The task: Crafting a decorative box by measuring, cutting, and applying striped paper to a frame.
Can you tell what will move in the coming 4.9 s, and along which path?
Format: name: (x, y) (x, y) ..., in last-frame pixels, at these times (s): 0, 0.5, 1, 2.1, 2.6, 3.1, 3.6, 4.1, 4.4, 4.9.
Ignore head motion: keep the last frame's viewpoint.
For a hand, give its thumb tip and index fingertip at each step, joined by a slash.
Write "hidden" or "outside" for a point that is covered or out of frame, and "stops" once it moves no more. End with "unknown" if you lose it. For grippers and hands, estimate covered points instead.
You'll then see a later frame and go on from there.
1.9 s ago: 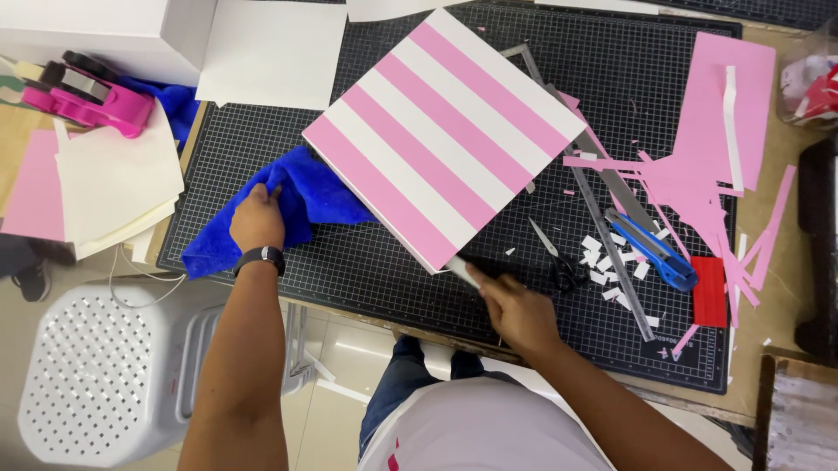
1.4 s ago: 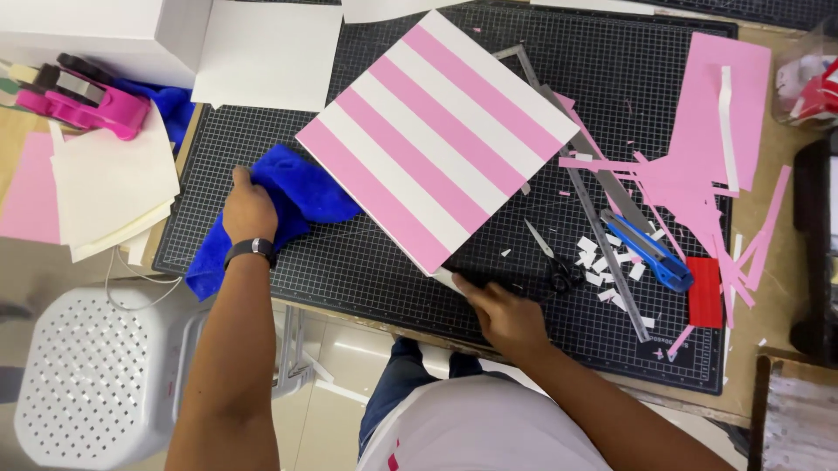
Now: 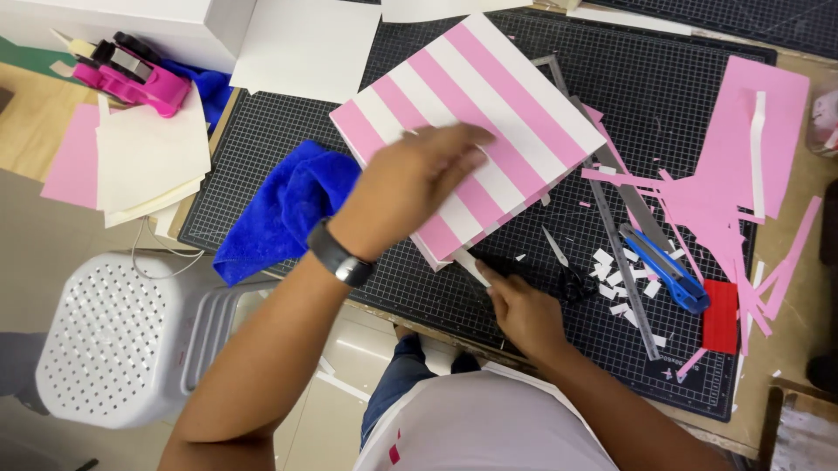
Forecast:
pink and white striped box: (467, 137) (467, 139) (466, 140) (431, 148) (449, 188) stops
white bone folder: (477, 271) (475, 274) (503, 276) (740, 375) stops
black-handled scissors: (564, 266) (564, 266) (564, 266) (564, 266) (571, 277) (583, 285) (553, 359) (535, 364) stops
left hand: (486, 156)/(488, 139) (506, 193)/(506, 164) (542, 211)/(543, 146) (346, 129)/(338, 88) (364, 255)/(358, 224) (461, 348)/(470, 307) (535, 287)/(532, 267) (537, 287)/(536, 278) stops
right hand: (489, 296)/(471, 267) (488, 299)/(472, 277) (507, 287)/(496, 262) (607, 302)/(623, 284) (572, 289)/(585, 281) (582, 310)/(597, 303) (540, 393)/(525, 396) (520, 398)/(508, 401) (523, 395)/(508, 405) (525, 396)/(516, 416)

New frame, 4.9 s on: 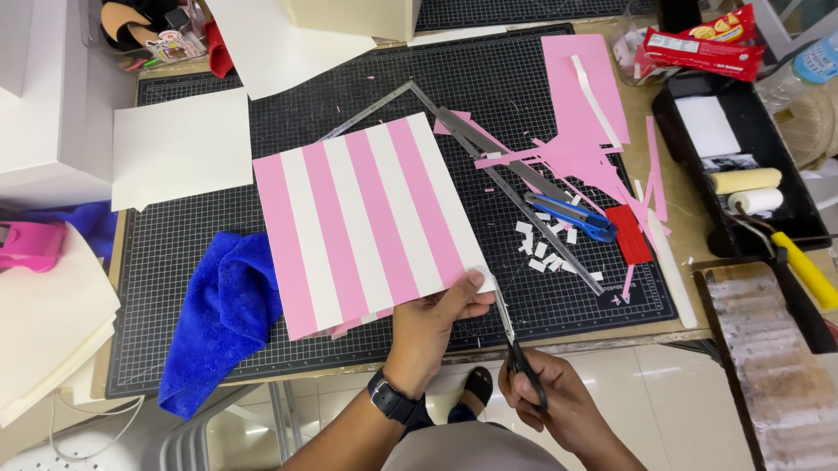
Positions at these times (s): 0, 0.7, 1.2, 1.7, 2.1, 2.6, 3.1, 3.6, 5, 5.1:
pink and white striped box: (371, 226) (373, 228) (376, 232) (381, 236) (387, 243) (384, 240) (383, 242) (389, 248) (375, 243) (375, 243)
black-handled scissors: (513, 344) (574, 317) (540, 256) (536, 257) (546, 283) (536, 313) (552, 314) (519, 345) (509, 356) (509, 356)
left hand: (476, 278)/(481, 272) (473, 284)/(480, 286) (494, 281)/(490, 277) (492, 280)/(491, 276) (507, 301)/(504, 294) (481, 328)/(495, 327) (460, 279)/(500, 290) (494, 346)/(485, 336) (482, 292)/(484, 288) (482, 293)/(484, 289)
right hand: (512, 376)/(515, 398) (525, 336)/(528, 316) (498, 276)/(532, 258) (500, 276)/(527, 257) (512, 298)/(535, 280) (510, 339)/(516, 332) (526, 338)/(527, 335) (506, 377)/(506, 382) (509, 385)/(499, 405) (510, 385)/(501, 405)

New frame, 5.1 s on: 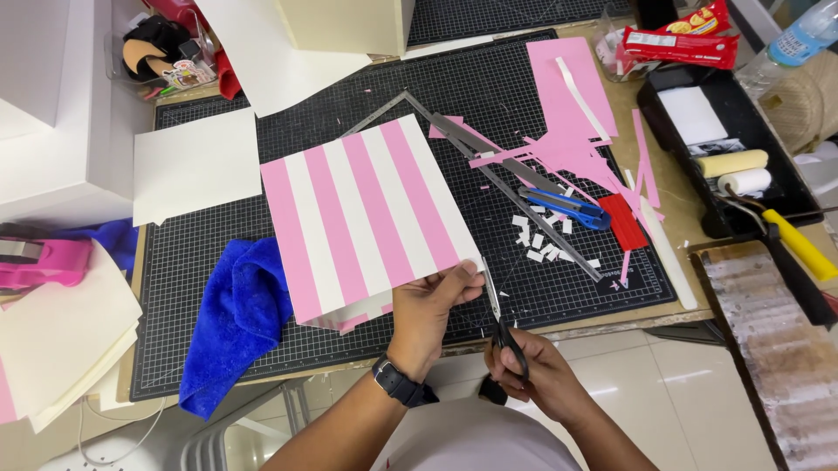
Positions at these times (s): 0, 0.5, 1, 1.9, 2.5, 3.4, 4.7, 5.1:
pink and white striped box: (369, 222) (371, 222) (373, 224) (381, 227) (379, 227) (358, 205) (404, 187) (399, 181)
white bone folder: (670, 260) (670, 260) (670, 260) (670, 260) (670, 260) (670, 260) (652, 226) (611, 164)
black-handled scissors: (500, 324) (502, 320) (532, 263) (519, 256) (529, 265) (530, 251) (512, 239) (512, 239)
left hand: (472, 267)/(475, 266) (473, 267)/(475, 265) (474, 271)/(468, 261) (480, 267)/(482, 246) (474, 258)/(477, 244) (434, 123)/(454, 116) (444, 107)/(454, 86) (436, 89)/(444, 78)
right hand: (503, 353)/(498, 374) (499, 349)/(503, 368) (497, 275)/(529, 253) (497, 273)/(532, 252) (510, 284)/(543, 266) (528, 276)/(536, 267) (656, 246)/(671, 242) (616, 192)/(617, 188)

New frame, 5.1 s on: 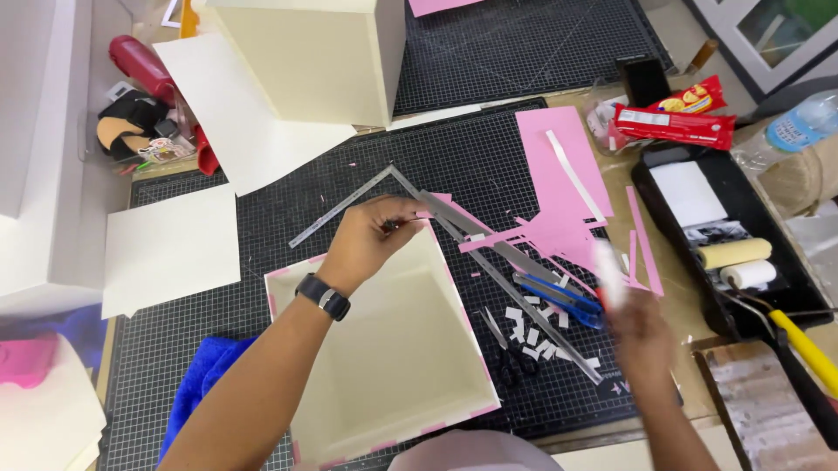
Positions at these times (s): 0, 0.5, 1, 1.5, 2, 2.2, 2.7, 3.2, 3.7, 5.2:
pink and white striped box: (380, 340) (381, 344) (382, 344) (381, 345) (380, 348) (381, 352) (413, 344) (433, 324) (432, 315) (429, 349)
white bone folder: (613, 281) (459, 268) (445, 260) (492, 294) (494, 321) (510, 332) (545, 339) stops
long thin brown paintbrush: hidden hidden hidden hidden hidden hidden outside (816, 280) (788, 226) (769, 212)
left hand: (422, 225)/(430, 212) (418, 228)/(422, 196) (419, 230)/(423, 201) (422, 223)/(429, 207) (429, 246)/(441, 206) (425, 248)/(437, 218) (449, 249)/(455, 242) (464, 240)/(462, 243) (463, 233)/(457, 248) (451, 223)/(451, 233)
right hand: (618, 310)/(619, 302) (470, 268)/(455, 247) (464, 266)/(451, 243) (499, 312)/(501, 286) (498, 336)/(499, 309) (523, 336)/(529, 310) outside (829, 291)/(832, 294) (803, 239)/(808, 250) (748, 201)/(753, 212)

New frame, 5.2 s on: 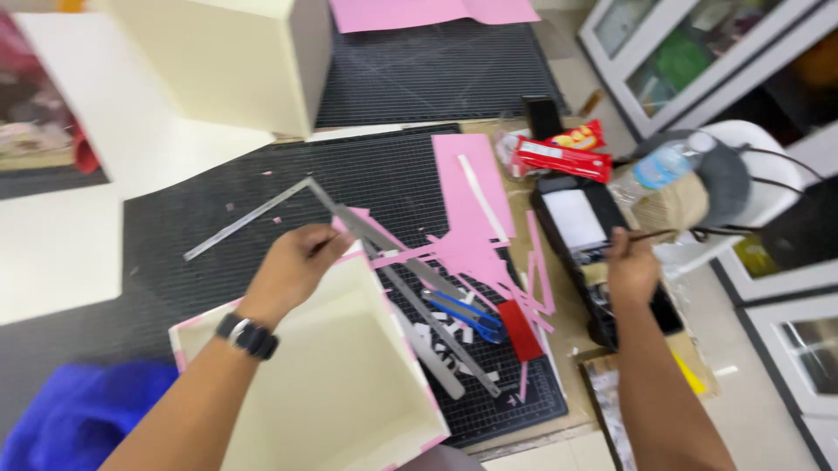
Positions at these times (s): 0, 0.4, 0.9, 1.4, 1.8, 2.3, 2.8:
long thin brown paintbrush: (638, 238) (496, 281) (432, 283) (435, 280) (455, 277) (438, 275) (449, 275)
left hand: (345, 239)/(347, 248) (342, 240)/(341, 254) (332, 225)/(339, 253) (329, 214)/(342, 248) stops
right hand: (622, 229)/(626, 238) (488, 272)/(467, 264) (421, 274)/(403, 275) (425, 273)/(404, 272) (438, 267)/(415, 266) stops

